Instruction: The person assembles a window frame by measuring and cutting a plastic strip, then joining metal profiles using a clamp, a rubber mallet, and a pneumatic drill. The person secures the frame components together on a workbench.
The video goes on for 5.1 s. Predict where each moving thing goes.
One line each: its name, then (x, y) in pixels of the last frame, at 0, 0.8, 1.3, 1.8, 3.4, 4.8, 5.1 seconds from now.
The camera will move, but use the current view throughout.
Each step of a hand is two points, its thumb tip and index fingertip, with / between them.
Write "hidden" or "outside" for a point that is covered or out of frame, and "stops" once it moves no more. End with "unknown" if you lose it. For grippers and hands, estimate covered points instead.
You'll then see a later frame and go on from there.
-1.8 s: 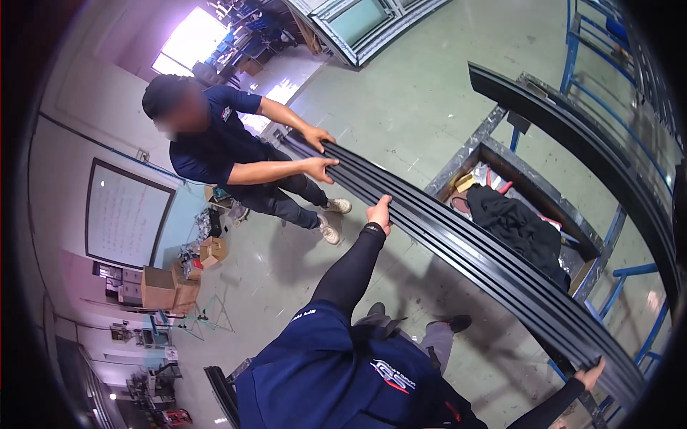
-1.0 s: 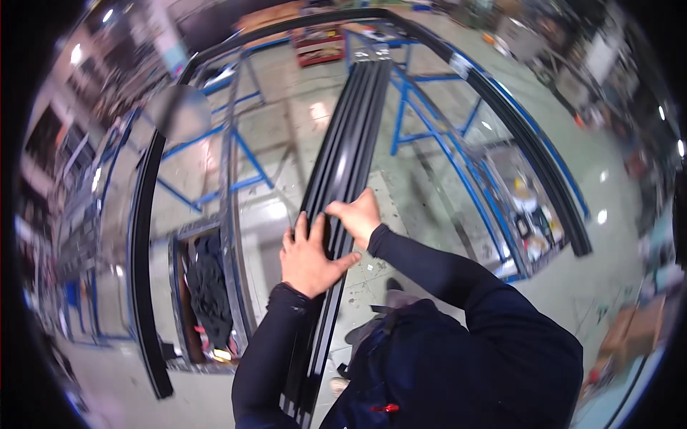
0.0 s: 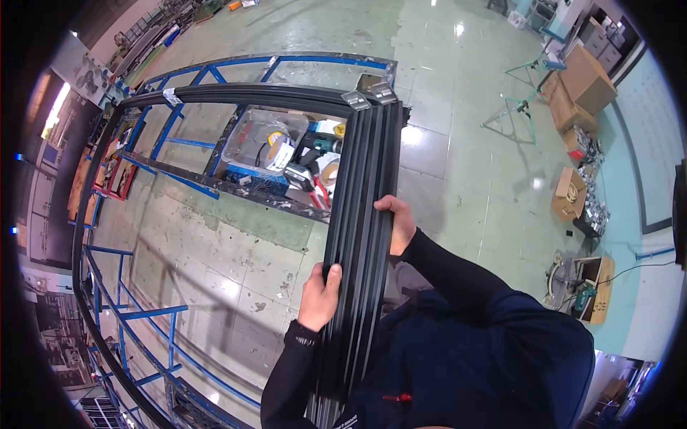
long black ribbed metal profile: (349, 311) (411, 245) (401, 232) (402, 231) (394, 195) (294, 296) (346, 328)
left hand: (337, 266)/(331, 269) (375, 126)/(373, 124) (379, 97)/(371, 106) (380, 96)/(373, 106) (380, 94)/(372, 105) (406, 147)/(399, 147) (375, 197)/(385, 208)
right hand: (382, 201)/(362, 205) (429, 183)/(420, 188) (415, 174)/(410, 170) (416, 169)/(409, 171) (426, 138)/(417, 135) (451, 107)/(453, 115) (375, 102)/(372, 107)

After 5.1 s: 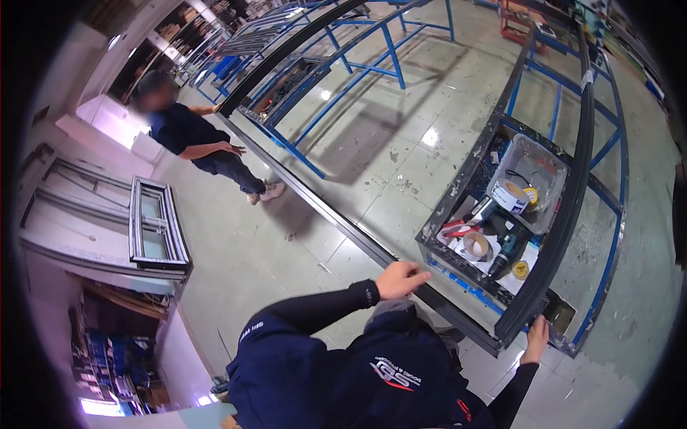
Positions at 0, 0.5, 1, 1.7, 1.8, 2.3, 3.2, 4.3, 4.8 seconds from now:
long black ribbed metal profile: (317, 204) (410, 257) (412, 256) (389, 243) (404, 250) (436, 231) stops
left hand: (429, 279)/(419, 285) (453, 301)/(462, 301) (453, 298)/(459, 299) (456, 311)/(443, 303) (463, 331)/(447, 309) (539, 381)/(528, 377) (644, 216)/(639, 216) (625, 71)/(625, 75) (589, 25)/(585, 23)
right hand: (540, 323)/(539, 318) (524, 299)/(532, 297) (524, 300)/(531, 298) (525, 361)/(521, 361) (511, 394)/(509, 393) (540, 422)/(537, 420) (641, 296)/(640, 298) (647, 102)/(647, 105) (599, 15)/(594, 13)

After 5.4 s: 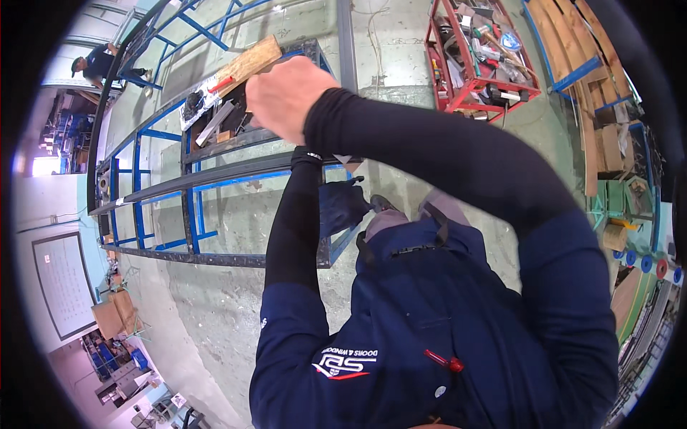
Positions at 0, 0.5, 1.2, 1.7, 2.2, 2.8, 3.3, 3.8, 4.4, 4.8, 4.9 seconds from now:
large black C-clamp: (327, 122) (330, 121) (331, 122) (337, 115) (313, 110) (315, 46) (369, 30) (523, 54) (475, 35) stops
square gray plate: hidden hidden hidden hidden (360, 177) (358, 215) (338, 157) (383, 123) (488, 18) hidden hidden
square plate with yellow-brown patch: (342, 146) (342, 146) (342, 146) (342, 146) (342, 146) (342, 146) (335, 144) (393, 102) hidden hidden hidden
red tool cart: (481, 59) (481, 59) (481, 59) (481, 59) (481, 59) (481, 59) (481, 59) (481, 59) (481, 59) (457, 76) (465, 72)
left hand: (334, 108)/(316, 97) (329, 106)/(313, 105) (326, 109)/(310, 106) (325, 110)/(301, 100) (363, 175)/(361, 167) (349, 227)/(356, 227) (344, 179)/(346, 176) (379, 131)/(374, 135) (480, 22)/(467, 27) (423, 276)/(417, 276) (418, 340)/(416, 343)
right hand: (264, 110)/(278, 104) (391, 84)/(400, 65) (390, 79)/(363, 37) (328, 108)/(324, 121) (304, 98)/(319, 120) (330, 31)/(332, 52) (447, 24)/(438, 43) (566, 73)/(558, 77) (503, 92)/(502, 95) (486, 121)/(488, 118) (485, 121)/(490, 117)

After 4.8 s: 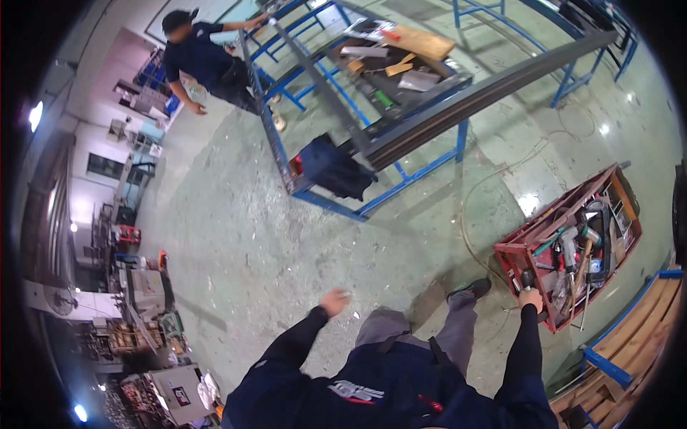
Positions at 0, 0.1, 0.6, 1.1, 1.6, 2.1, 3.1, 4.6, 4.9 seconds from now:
red tool cart: (569, 247) (550, 247) (370, 134) (241, 78) (191, 85) (185, 83) (178, 88) (180, 80) (183, 69)
left hand: (354, 295)/(354, 291) (296, 315)/(294, 315) (241, 210)/(242, 208) (171, 221)/(174, 227) (191, 153)/(193, 154) (222, 159)/(224, 165) (217, 80)/(219, 82) (216, 118)/(225, 123) (219, 76)/(221, 78)
right hand: (529, 292)/(534, 293) (529, 291)/(535, 294) (456, 253)/(476, 264) (316, 190)/(330, 204) (249, 147)/(254, 153) (225, 127)/(224, 135) (220, 132)/(222, 139) (215, 136)/(218, 143) (213, 124)/(214, 133)

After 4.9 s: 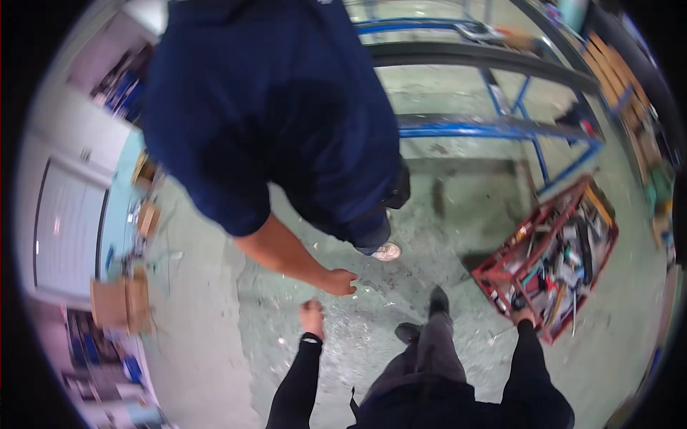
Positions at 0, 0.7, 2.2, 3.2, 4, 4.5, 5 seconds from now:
large black C-clamp: (585, 245) (585, 245) (585, 245) (585, 245) (585, 245) (566, 262) (574, 338)
red tool cart: (550, 257) (563, 243) (580, 246) (600, 224) (596, 250) stops
pneumatic drill with air hose: (577, 232) (577, 232) (577, 232) (577, 232) (564, 279) (571, 267) (593, 233)
left hand: (321, 297)/(322, 298) (489, 207)/(490, 195) (215, 196)/(210, 202) (329, 58)/(325, 63) (591, 239)/(587, 237) (563, 270)/(574, 265) (594, 244)/(589, 236)
right hand: (514, 309)/(527, 309) (483, 298)/(497, 301) (489, 264)/(493, 289) (482, 181)/(497, 212) (564, 298)/(550, 303) (560, 296)/(558, 322) (544, 343)/(531, 362)

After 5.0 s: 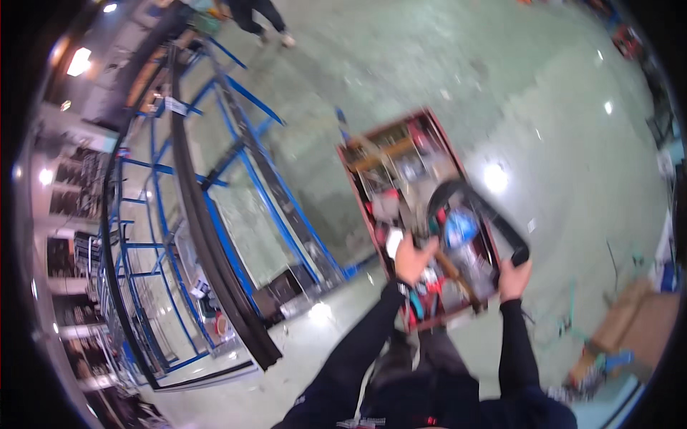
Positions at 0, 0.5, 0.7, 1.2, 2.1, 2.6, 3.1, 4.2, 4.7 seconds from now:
large black C-clamp: (485, 210) (553, 337) (527, 348) outside (424, 348) (442, 363) (470, 428) outside outside
square gray plate: (416, 193) (416, 193) (416, 193) (416, 193) (416, 193) (416, 193) (421, 200) outside outside
square plate with yellow-brown patch: hidden hidden hidden hidden hidden hidden (418, 194) (279, 392) (292, 377)
left hand: (435, 242)/(418, 233) (490, 328)/(507, 313) (491, 327)/(489, 306) (458, 362)/(474, 325) (394, 227)/(382, 221) (390, 207)/(379, 205) (404, 193)/(405, 200) (285, 398)/(278, 402) (301, 388)/(292, 385)
right hand: (506, 260)/(514, 258) (545, 279)/(549, 269) (539, 261)/(555, 216) (558, 241)/(550, 230) (523, 352)/(512, 351) (492, 369)/(486, 367) (486, 390)/(483, 392) outside/(388, 403) outside/(360, 407)

